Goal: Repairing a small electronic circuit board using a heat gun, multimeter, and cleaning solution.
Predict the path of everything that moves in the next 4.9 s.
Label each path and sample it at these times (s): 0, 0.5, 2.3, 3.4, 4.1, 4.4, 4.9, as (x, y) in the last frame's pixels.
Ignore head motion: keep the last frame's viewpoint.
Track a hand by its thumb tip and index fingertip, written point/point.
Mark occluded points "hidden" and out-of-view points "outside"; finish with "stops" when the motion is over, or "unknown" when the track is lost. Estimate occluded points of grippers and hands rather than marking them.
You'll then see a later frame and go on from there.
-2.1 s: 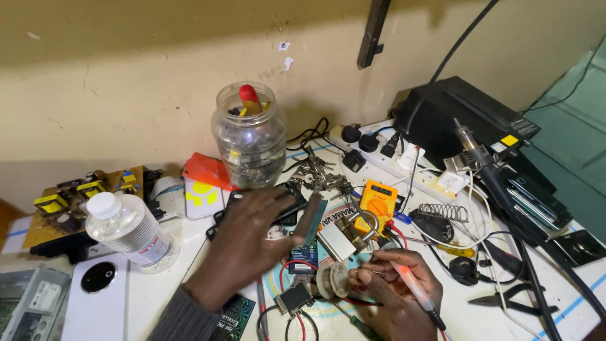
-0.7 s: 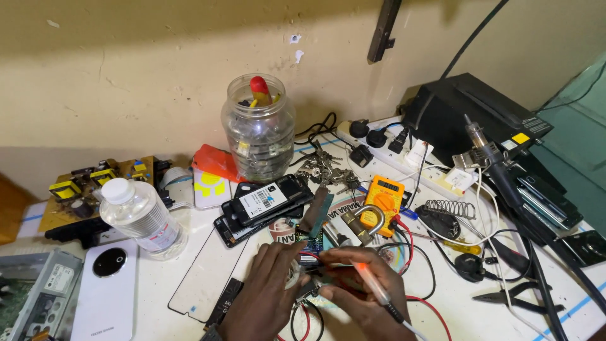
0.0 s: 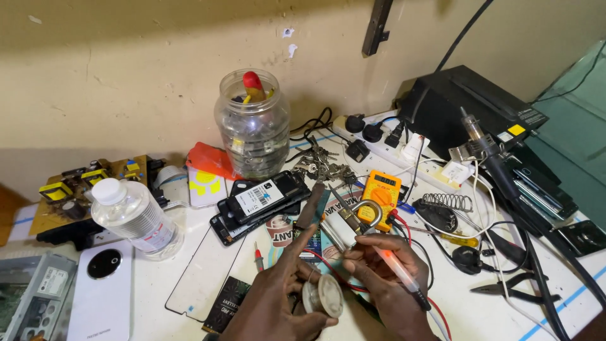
soldering iron with clear orange handle: (390, 260) (386, 275) (410, 203) (400, 224) (426, 267) (419, 267) (417, 266)
solder wire spool: (323, 296) (289, 272) hidden (311, 250) stops
left hand: (334, 316)/(318, 225) (308, 277)/(314, 250) (364, 291)/(357, 308) (333, 255)/(324, 260) (328, 253)/(322, 260) (328, 253)/(322, 261) (331, 250)/(327, 258)
right hand: (346, 264)/(357, 241) (336, 283)/(350, 259) (382, 218)/(397, 189) (380, 223)/(381, 196) (413, 261)/(406, 248) (405, 261)/(400, 251) (404, 261)/(398, 250)

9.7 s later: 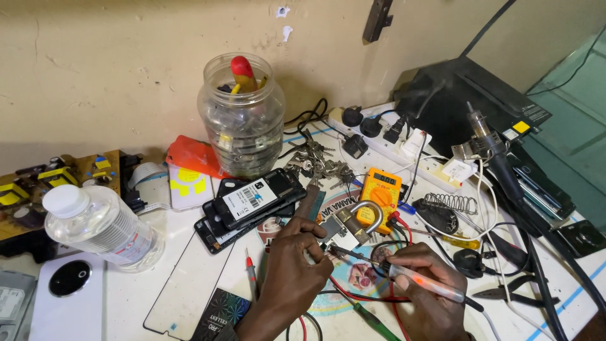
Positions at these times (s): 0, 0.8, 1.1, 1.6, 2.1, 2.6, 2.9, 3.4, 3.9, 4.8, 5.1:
soldering iron with clear orange handle: (417, 278) (416, 278) (417, 279) (416, 279) (418, 280) (421, 277) (431, 268) (439, 248) (442, 250) (419, 251) (418, 250)
solder wire spool: (310, 258) (309, 257) (307, 258) (306, 259) (306, 259) (306, 258) (306, 270) (305, 276) (303, 283) stops
small circuit board with screen: (330, 228) (330, 228) (331, 228) (330, 228) (330, 228) (330, 228) (333, 230) (332, 230) (315, 224) (315, 215) (315, 215)
left hand: (326, 258)/(321, 266) (326, 259)/(320, 268) (325, 259)/(319, 270) (325, 259)/(321, 268) (325, 259)/(322, 269) (326, 258)/(322, 268) (333, 259)/(330, 261) (327, 235)/(318, 222) (310, 234)/(308, 230) (312, 224)/(308, 222) (310, 222)/(308, 221)
right hand: (401, 275)/(393, 261) (400, 275)/(393, 261) (402, 275)/(393, 262) (402, 275)/(394, 261) (404, 278)/(396, 262) (406, 274)/(397, 258) (420, 267)/(410, 250) (425, 236)/(414, 233) (421, 246)/(419, 236) (396, 249)/(398, 238) (396, 247)/(396, 236)

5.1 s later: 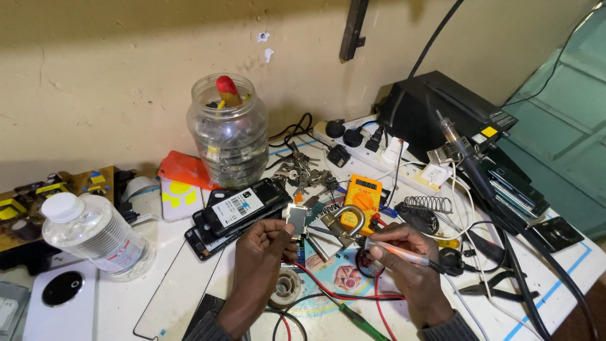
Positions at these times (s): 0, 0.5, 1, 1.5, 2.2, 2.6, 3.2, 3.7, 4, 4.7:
soldering iron with clear orange handle: (393, 250) (393, 249) (412, 244) (394, 248) (403, 246) (394, 253) (391, 253) (389, 256) (411, 247) (409, 240)
small circuit board with screen: (296, 222) (296, 221) (294, 216) (295, 216) (293, 216) (295, 216) (296, 216) (297, 217) (301, 217) (313, 224)
left hand: (292, 229)/(290, 228) (292, 228)/(290, 227) (289, 225)/(288, 224) (291, 227)/(288, 224) (290, 226)/(288, 224) (288, 225)/(287, 221) (289, 224)/(288, 221) (291, 226)/(290, 222) (294, 227)/(293, 221) (307, 265)/(298, 235)
right hand: (372, 248)/(373, 238) (371, 248)/(371, 237) (392, 238)/(392, 231) (375, 247)/(379, 235) (384, 243)/(387, 235) (375, 255)/(377, 241) (370, 254)/(373, 243) (368, 253)/(371, 244) (391, 243)/(395, 234) (392, 240)/(396, 227)

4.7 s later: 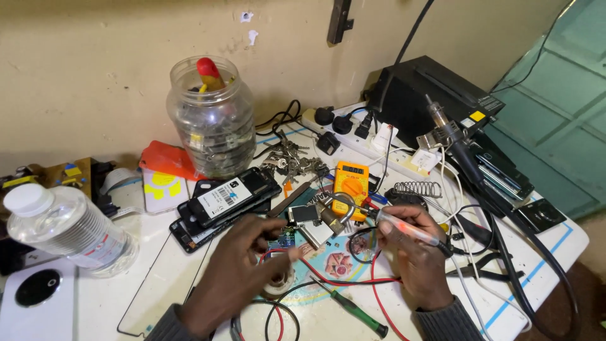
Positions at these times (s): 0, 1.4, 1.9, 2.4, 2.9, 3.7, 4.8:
soldering iron with clear orange handle: (400, 225) (377, 216) (377, 203) (370, 180) (367, 177) (396, 198) (397, 199)
solder wire spool: (277, 279) (250, 238) hidden hidden hidden (272, 233) hidden
left hand: (297, 254)/(287, 224) (280, 228)/(276, 232) (274, 231)/(290, 204) (276, 237)/(303, 184) (273, 238)/(295, 200) (292, 232)/(291, 238) (302, 235)/(303, 241)
right hand: (382, 226)/(386, 213) (355, 217)/(350, 198) (353, 200)/(354, 192) (339, 186)/(347, 189) (337, 182)/(345, 186) (386, 190)/(383, 194) (385, 191)/(385, 194)

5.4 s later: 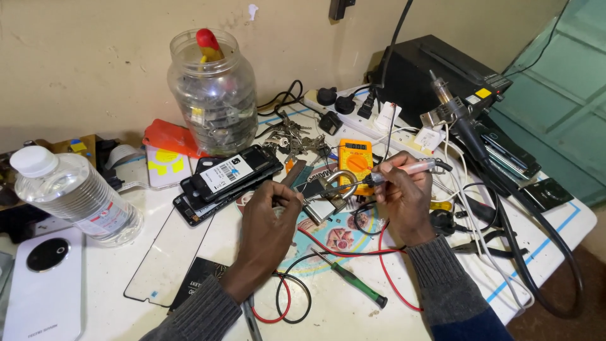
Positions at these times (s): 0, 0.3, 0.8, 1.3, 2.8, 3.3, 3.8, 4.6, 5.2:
soldering iron with clear orange handle: (398, 171) (399, 173) (401, 177) (395, 178) (391, 180) stops
solder wire spool: (277, 208) (280, 213) (288, 218) (289, 219) (289, 219) (289, 217) (289, 217) (288, 217) (284, 215)
left hand: (297, 196)/(293, 205) (298, 206)/(296, 207) (304, 212)/(311, 207) (301, 213)/(308, 208) (300, 213)/(305, 208) (299, 211)/(303, 211) (299, 211)/(303, 212) (299, 210)/(302, 212) (296, 206)/(299, 204)
right hand: (385, 165)/(385, 168) (388, 165)/(390, 167) (390, 168)/(390, 171) (382, 171)/(383, 175) (372, 179)/(369, 177) stops

